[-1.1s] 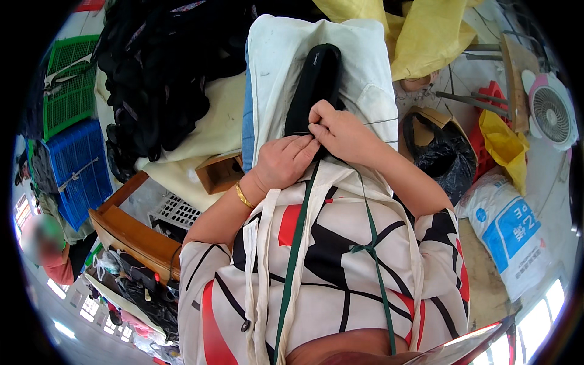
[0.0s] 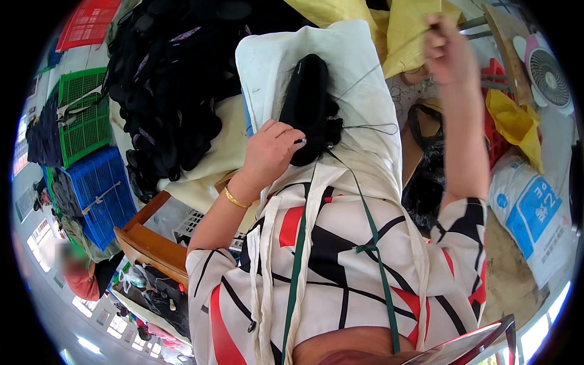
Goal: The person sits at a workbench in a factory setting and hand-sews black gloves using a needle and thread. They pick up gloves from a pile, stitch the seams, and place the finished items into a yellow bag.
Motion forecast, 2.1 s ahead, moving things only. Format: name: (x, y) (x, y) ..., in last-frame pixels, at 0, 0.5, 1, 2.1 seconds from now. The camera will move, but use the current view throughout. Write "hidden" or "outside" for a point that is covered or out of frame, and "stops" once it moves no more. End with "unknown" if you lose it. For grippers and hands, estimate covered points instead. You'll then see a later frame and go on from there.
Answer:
needle with black thread: (427, 30) (400, 76) (376, 114) (309, 139)

